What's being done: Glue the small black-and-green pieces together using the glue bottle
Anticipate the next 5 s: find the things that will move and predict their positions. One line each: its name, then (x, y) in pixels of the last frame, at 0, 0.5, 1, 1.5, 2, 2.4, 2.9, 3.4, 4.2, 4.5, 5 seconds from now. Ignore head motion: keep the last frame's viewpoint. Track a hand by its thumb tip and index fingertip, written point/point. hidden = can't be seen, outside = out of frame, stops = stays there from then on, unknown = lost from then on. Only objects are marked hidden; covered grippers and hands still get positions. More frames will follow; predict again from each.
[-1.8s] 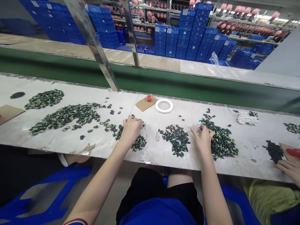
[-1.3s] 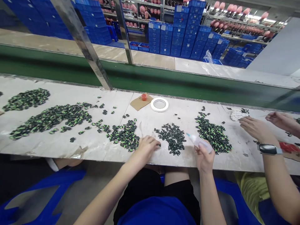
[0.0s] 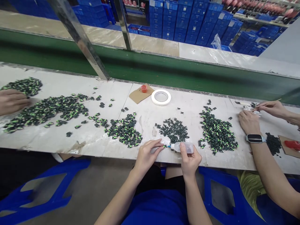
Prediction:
clear glue bottle with blue tip: (182, 148) (182, 148) (182, 147) (203, 137) (201, 134) stops
small black-and-green piece: (165, 146) (165, 146) (166, 146) (165, 147) (165, 148) (166, 148) (172, 151) (173, 151) (174, 161) (179, 161) hidden
tiny black piece: hidden hidden hidden hidden hidden (181, 149) (175, 150) (174, 151) (175, 161) (180, 161) hidden
left hand: (162, 147)/(163, 140) (163, 146)/(163, 141) (163, 146)/(163, 141) (163, 147)/(165, 142) (164, 149)/(166, 146) (164, 148)/(167, 147) (169, 151)/(172, 150) (172, 154)/(173, 151) (173, 162)/(176, 161) (179, 164)/(180, 161) (144, 138)/(146, 139)
right hand: (181, 144)/(181, 148) (182, 143)/(182, 148) (182, 143)/(181, 148) (196, 136)/(208, 136) (189, 152)/(181, 147) (184, 150)/(179, 148) (176, 152)/(171, 151) (177, 155)/(173, 154) (176, 163)/(177, 167) (181, 163)/(179, 165) (212, 141)/(219, 136)

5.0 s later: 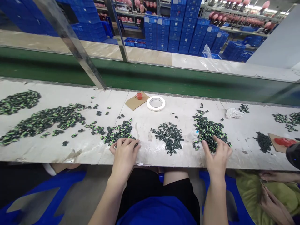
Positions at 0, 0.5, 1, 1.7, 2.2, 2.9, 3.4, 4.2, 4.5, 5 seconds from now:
clear glue bottle with blue tip: (193, 135) (197, 139) (191, 152) (178, 154) (178, 154) (178, 154) (178, 154) (196, 136) (194, 133) (194, 133)
left hand: (140, 143)/(142, 143) (138, 141)/(139, 144) (159, 147)/(159, 148) (159, 153)/(160, 148) (159, 153)/(160, 147) (159, 153)/(160, 147) (159, 153)/(160, 147) (159, 136)/(161, 138) (159, 138)/(160, 140) (164, 149)/(163, 150)
right hand: (204, 141)/(211, 137) (190, 138)/(196, 136) (185, 153)/(188, 150) (176, 153)/(178, 158) (176, 153)/(178, 159) (176, 152)/(179, 159) (178, 151)/(180, 158) (188, 134)/(200, 130) (187, 137)/(207, 131) (168, 151)/(161, 149)

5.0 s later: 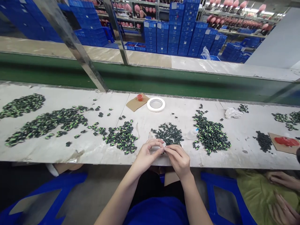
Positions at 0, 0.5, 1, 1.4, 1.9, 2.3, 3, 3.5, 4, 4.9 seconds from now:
clear glue bottle with blue tip: (192, 133) (192, 133) (192, 133) (192, 133) (192, 133) (192, 133) (192, 133) (192, 133) (192, 132) (184, 150)
small black-and-green piece: (162, 153) (162, 152) (167, 151) (169, 152) (172, 153) (172, 153) (172, 155) hidden hidden hidden
small black-and-green piece: hidden hidden hidden hidden hidden hidden hidden hidden (143, 138) (161, 150)
left hand: (164, 148)/(163, 149) (160, 153)/(163, 152) (164, 152)/(168, 150) (167, 154)/(170, 153) (169, 155)/(173, 153) (168, 155)/(173, 150) (165, 154)/(174, 152) (141, 137)/(144, 137) (144, 138)/(147, 138) (159, 151)/(163, 146)
right hand: (168, 150)/(161, 148) (174, 151)/(171, 148) (170, 150)/(167, 151) (173, 154)/(169, 154) (175, 156)/(171, 155) (175, 157)/(170, 154) (174, 158)/(173, 160) (204, 146)/(203, 145) (185, 133)/(191, 130) (185, 147)/(183, 146)

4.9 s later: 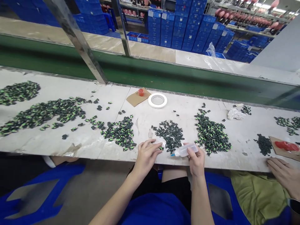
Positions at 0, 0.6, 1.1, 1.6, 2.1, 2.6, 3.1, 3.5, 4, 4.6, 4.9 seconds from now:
clear glue bottle with blue tip: (186, 151) (180, 148) (179, 148) (180, 148) (180, 148) (201, 136) (195, 130) stops
small black-and-green piece: (161, 149) (163, 148) (163, 148) (163, 149) (163, 149) (163, 149) (163, 148) (163, 148) (167, 149) (171, 153) (172, 154)
tiny black piece: hidden hidden hidden hidden hidden hidden hidden (177, 149) (168, 149) (171, 152) (173, 154)
left hand: (159, 149)/(163, 145) (160, 147)/(162, 147) (160, 147)/(162, 147) (160, 148)/(162, 148) (160, 148)/(162, 148) (159, 148)/(162, 147) (159, 148)/(163, 148) (159, 148)/(162, 147) (164, 151)/(166, 150) (168, 154)/(171, 153) (170, 156)/(174, 154)
right hand: (186, 147)/(183, 146) (180, 145)/(180, 152) (179, 145)/(180, 152) (181, 145)/(181, 153) (179, 145)/(181, 153) (194, 137)/(207, 138) (185, 147)/(182, 148) (179, 150)/(176, 152) (170, 152)/(166, 150) (173, 156)/(168, 153) (174, 159)/(171, 157)

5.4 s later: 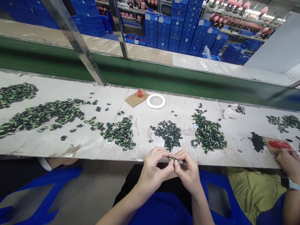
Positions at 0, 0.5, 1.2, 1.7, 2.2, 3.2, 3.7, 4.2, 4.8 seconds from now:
clear glue bottle with blue tip: (192, 129) (192, 129) (195, 132) (195, 143) (173, 143) (173, 143) (172, 143) (189, 138) (192, 132)
small black-and-green piece: (172, 158) (189, 147) hidden hidden hidden hidden hidden hidden hidden
tiny black piece: (173, 158) (190, 147) hidden hidden hidden hidden hidden hidden hidden
left hand: (172, 160)/(174, 159) (162, 150)/(163, 147) (160, 143)/(160, 144) (154, 147)/(156, 143) (155, 144)/(155, 144) (155, 143)/(155, 144) (155, 144)/(155, 144) (156, 144)/(156, 143) (154, 133)/(158, 132)
right hand: (174, 160)/(174, 163) (191, 150)/(189, 151) (187, 132)/(195, 132) (197, 142)/(195, 144) (172, 140)/(172, 145) (171, 140)/(171, 146) (170, 140)/(171, 146) (187, 138)/(191, 140) (189, 142)/(201, 141)

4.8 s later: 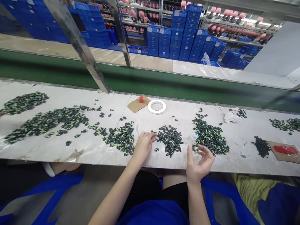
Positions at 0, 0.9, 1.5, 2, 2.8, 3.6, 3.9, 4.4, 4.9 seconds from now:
clear glue bottle with blue tip: (192, 137) (192, 137) (192, 137) (192, 137) (192, 137) (192, 137) (192, 137) (194, 138) (190, 153)
small black-and-green piece: (157, 149) (157, 150) (162, 153) (165, 158) (168, 158) (172, 159) hidden hidden hidden
tiny black piece: hidden (166, 150) (163, 153) (166, 157) (168, 158) (173, 159) hidden hidden hidden
left hand: (154, 138)/(158, 137) (155, 150)/(158, 150) (158, 152)/(163, 154) (161, 157)/(166, 157) (165, 159)/(170, 159) (168, 161)/(169, 150) (132, 139)/(134, 137) (146, 141)/(146, 142) (159, 154)/(160, 153)
right hand: (189, 147)/(201, 145) (168, 150)/(164, 151) (164, 155)/(161, 157) (167, 159)/(162, 160) (169, 161)/(167, 162) (177, 162)/(173, 161) (207, 144)/(212, 141) (188, 139)/(193, 137) (185, 152)/(186, 149)

